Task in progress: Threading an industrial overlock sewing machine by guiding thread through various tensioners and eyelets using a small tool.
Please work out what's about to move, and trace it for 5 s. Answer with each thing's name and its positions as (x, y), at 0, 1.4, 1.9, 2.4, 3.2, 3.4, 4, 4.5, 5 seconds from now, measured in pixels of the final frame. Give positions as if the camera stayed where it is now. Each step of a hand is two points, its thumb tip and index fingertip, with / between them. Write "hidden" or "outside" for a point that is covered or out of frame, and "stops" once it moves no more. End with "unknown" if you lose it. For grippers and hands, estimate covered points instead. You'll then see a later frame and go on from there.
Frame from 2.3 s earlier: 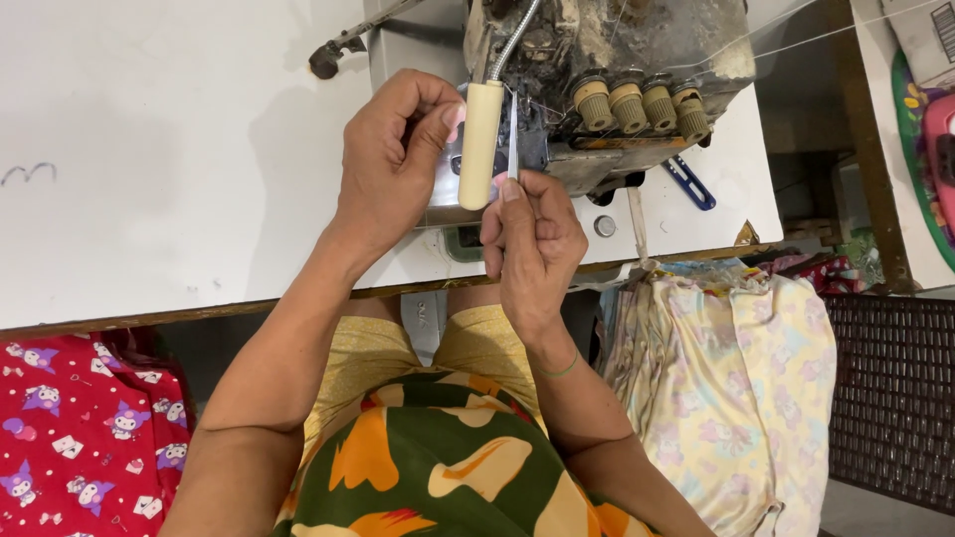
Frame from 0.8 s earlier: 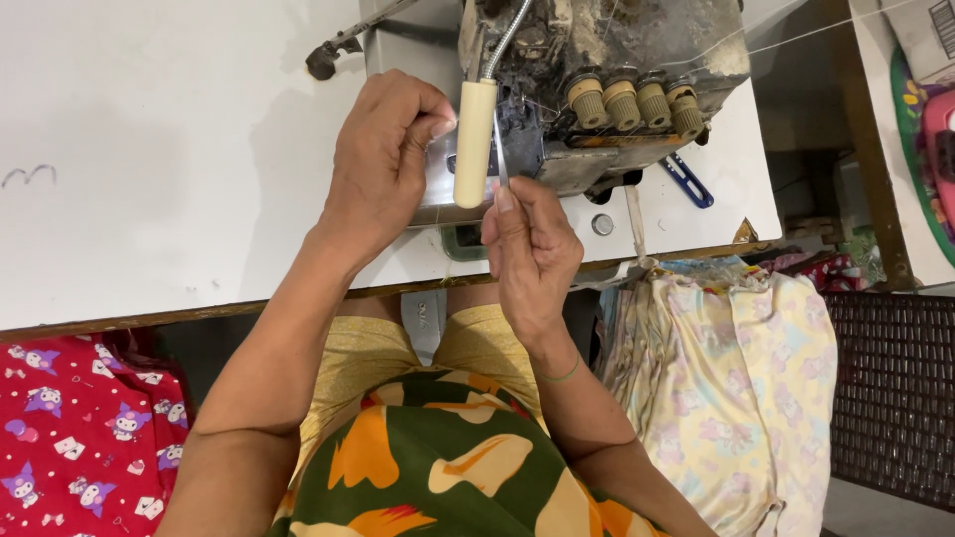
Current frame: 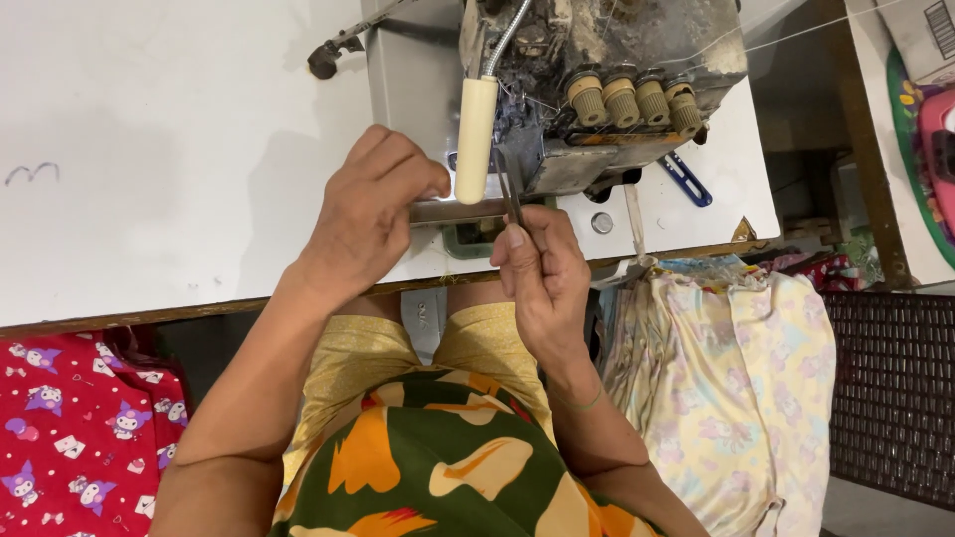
metal tweezers: (512, 206) hidden hidden hidden (550, 210) (548, 191) (850, 155) hidden hidden
white sewing thread: (449, 185) (411, 178) (430, 166) (452, 153) (469, 120) stops
left hand: (399, 189)/(436, 197) (366, 200)/(387, 206) (362, 152)/(374, 160) (407, 152)/(420, 158) (462, 135)/(478, 115) (471, 123)/(482, 129) (453, 120)/(452, 109) (459, 126)/(461, 88) (462, 129)/(471, 130)

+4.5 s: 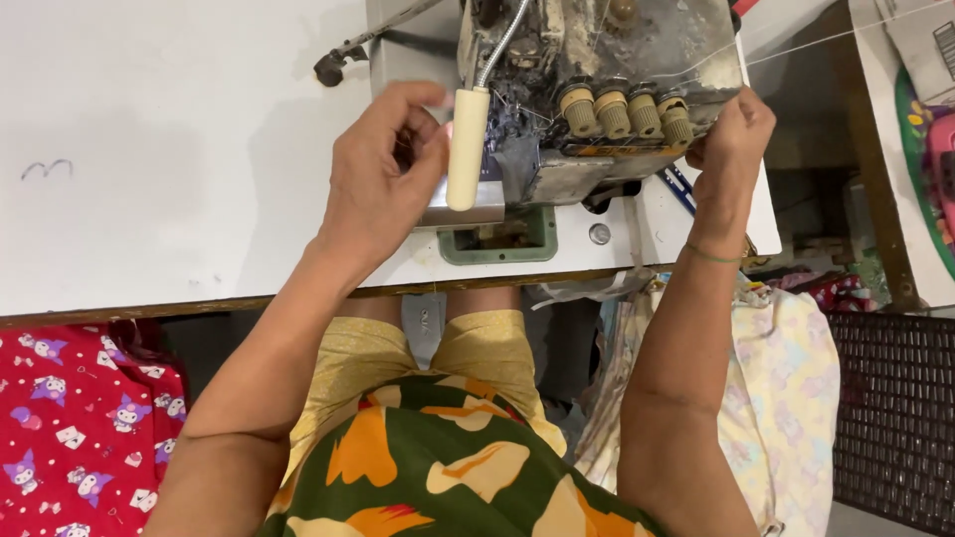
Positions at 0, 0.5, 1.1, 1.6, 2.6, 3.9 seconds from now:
white sewing thread: (449, 127) (453, 129) (455, 130) (451, 138) (438, 92) (453, 136)
left hand: (441, 136)/(443, 99) (445, 139)/(455, 140) (451, 132)/(471, 128) (423, 129)/(448, 146) (416, 94)/(421, 106) (445, 145)/(469, 152)
right hand: (718, 102)/(735, 128) (697, 111)/(724, 133) (696, 112)/(699, 108) (701, 112)/(702, 95) (619, 227)/(615, 199) (751, 63)/(747, 128)

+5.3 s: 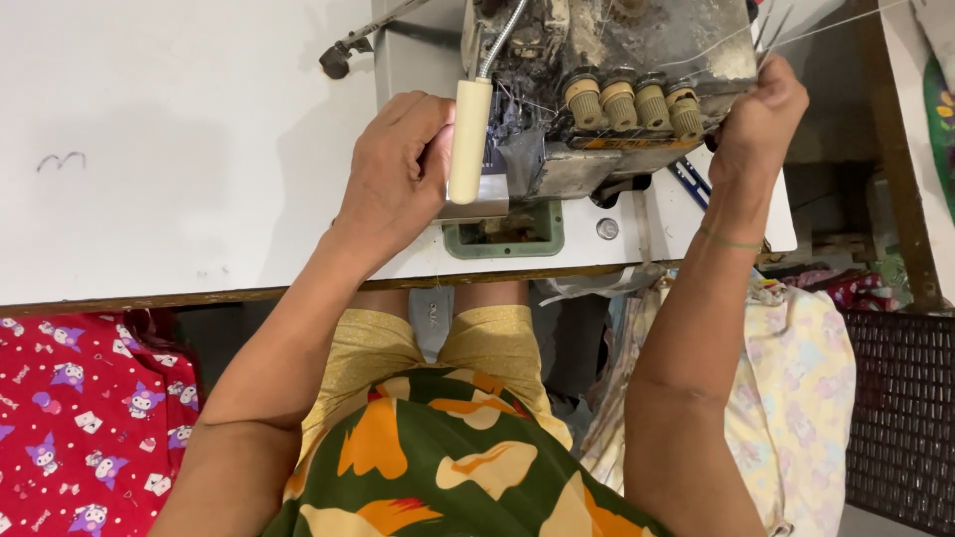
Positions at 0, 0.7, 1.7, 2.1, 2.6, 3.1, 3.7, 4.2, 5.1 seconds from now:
metal tweezers: (767, 45) hidden (510, 157) (513, 154) (514, 157) (513, 156) (513, 153) (515, 147) (511, 142)
left hand: (447, 129)/(455, 143) (443, 134)/(456, 138) (452, 116)/(465, 120) (447, 119)/(459, 128) (450, 118)/(461, 124) (450, 116)/(464, 122) (449, 118)/(462, 123) (449, 119)/(461, 127) (450, 119)/(459, 133)
right hand: (750, 123)/(771, 111) (755, 107)/(754, 94) (508, 184)/(501, 201) (513, 184)/(497, 196) (514, 188)/(499, 198) (513, 184)/(498, 197) (514, 182)/(498, 196) (516, 176)/(501, 191) (512, 170)/(498, 184)

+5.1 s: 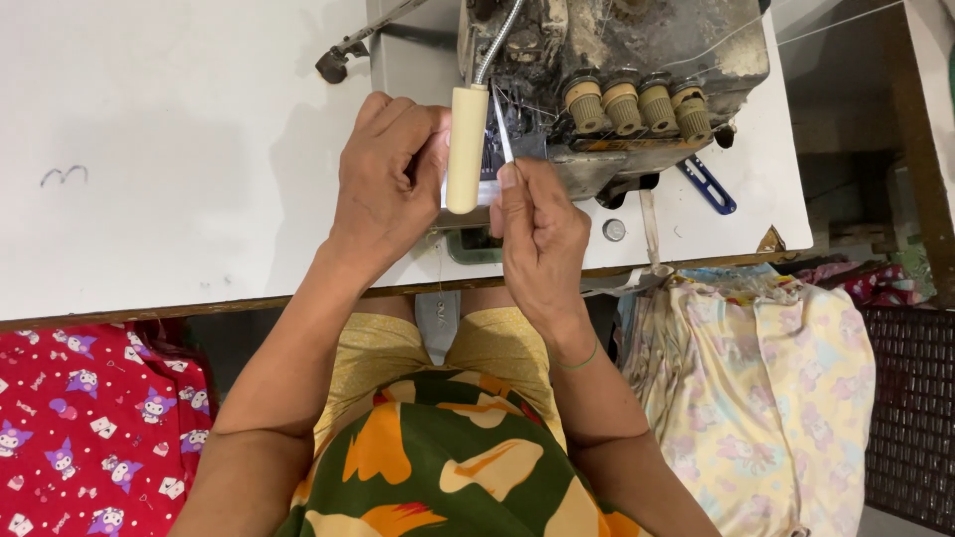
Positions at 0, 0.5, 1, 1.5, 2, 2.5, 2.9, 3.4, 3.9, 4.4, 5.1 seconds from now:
metal tweezers: (507, 149) (507, 155) (510, 155) (505, 153) (503, 156) (505, 156) (508, 192) (789, 253) (624, 177) (616, 163) (612, 164)
white sewing thread: (445, 134) (441, 143) (442, 161) (440, 154) (441, 161) (441, 175) (445, 184) (440, 190) (438, 194) (435, 191) (445, 224)
left hand: (443, 128)/(453, 142) (436, 134)/(448, 143) (430, 156)/(447, 164) (426, 151)/(448, 161) (424, 158)/(447, 167) (416, 176)/(447, 182) (417, 180)/(448, 197) (395, 203)/(440, 193) (411, 186)/(437, 197) (399, 191)/(433, 192) (393, 216)/(439, 217)
right hand: (509, 179)/(496, 193) (509, 182)/(495, 199) (513, 179)/(492, 196) (514, 179)/(493, 193) (509, 183)/(488, 196) (509, 181)/(489, 197) (519, 226)/(501, 231) (729, 203)/(726, 224) (608, 129)/(651, 96) (606, 121)/(639, 91) (604, 117)/(634, 89)

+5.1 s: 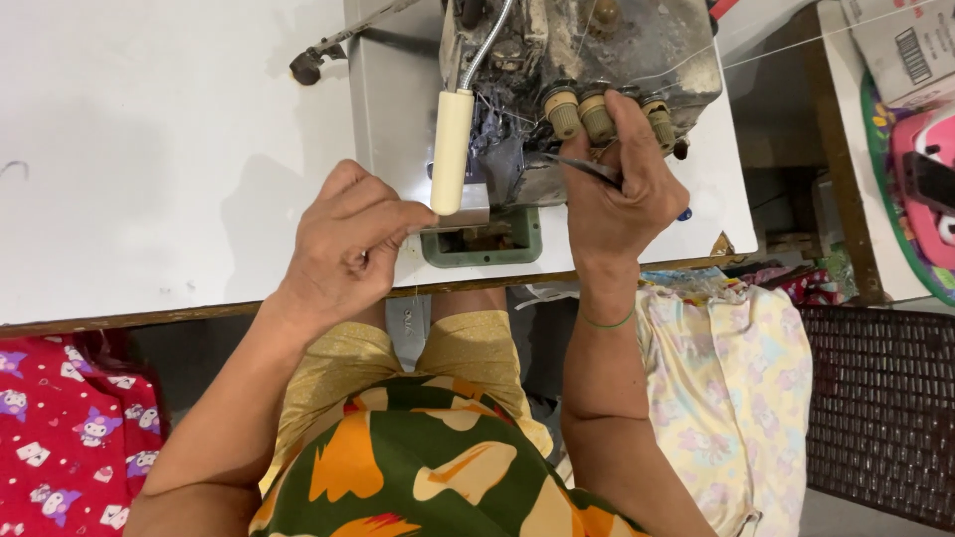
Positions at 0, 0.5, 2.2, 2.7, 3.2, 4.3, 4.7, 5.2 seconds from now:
metal tweezers: (594, 170) (586, 168) hidden hidden hidden (687, 237) stops
blue thread snips: (683, 213) (683, 213) (683, 213) (683, 213) hidden (617, 307) (590, 317) (542, 338)
white sewing thread: (437, 225) (455, 268) hidden hidden hidden (456, 320) (450, 323) (471, 327)
left hand: (385, 217)/(432, 218) (397, 313)/(444, 317) (496, 275)/(500, 273) (494, 275)/(492, 280) (513, 287)/(506, 288) (497, 413)/(514, 409) (502, 448)/(521, 443) (507, 493)/(502, 469)
right hand: (585, 126)/(616, 101) (594, 128)/(611, 110) (626, 305)/(625, 294) (676, 192)/(699, 178) unknown

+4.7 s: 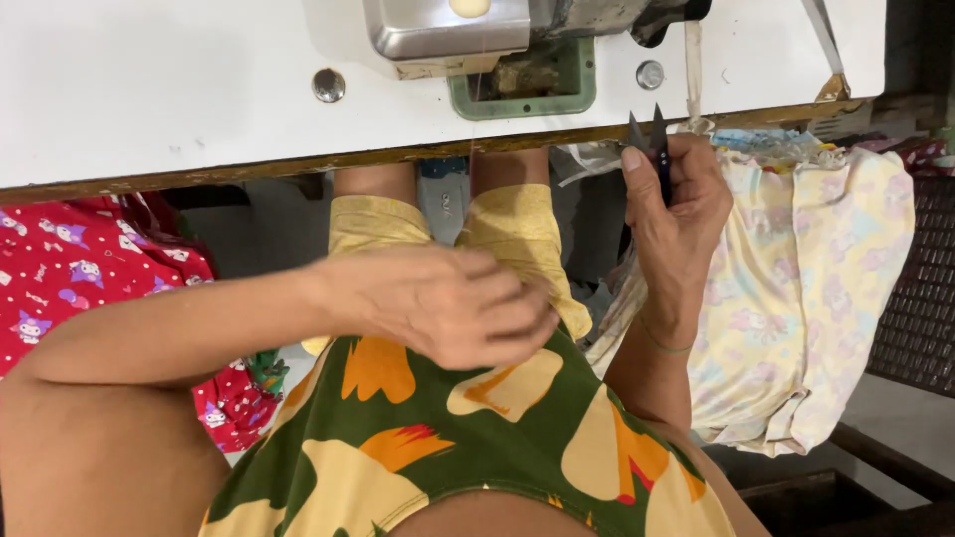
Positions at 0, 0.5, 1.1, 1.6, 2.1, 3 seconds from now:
blue thread snips: (654, 157) (588, 182) (563, 192) (600, 172) (580, 181) (579, 163)
white sewing thread: (475, 157) (501, 165) (527, 78) (552, 88) (537, 96) hidden
left hand: (536, 304)/(557, 298) (539, 350)/(535, 328) (532, 176)/(552, 165) (463, 235)/(461, 232) (419, 221)/(449, 213) (549, 86)/(548, 75)
right hand: (634, 150)/(650, 163) (551, 179)/(587, 165) (519, 200)/(548, 191) (545, 173)/(582, 169) (530, 180)/(568, 176) (551, 162)/(568, 180)

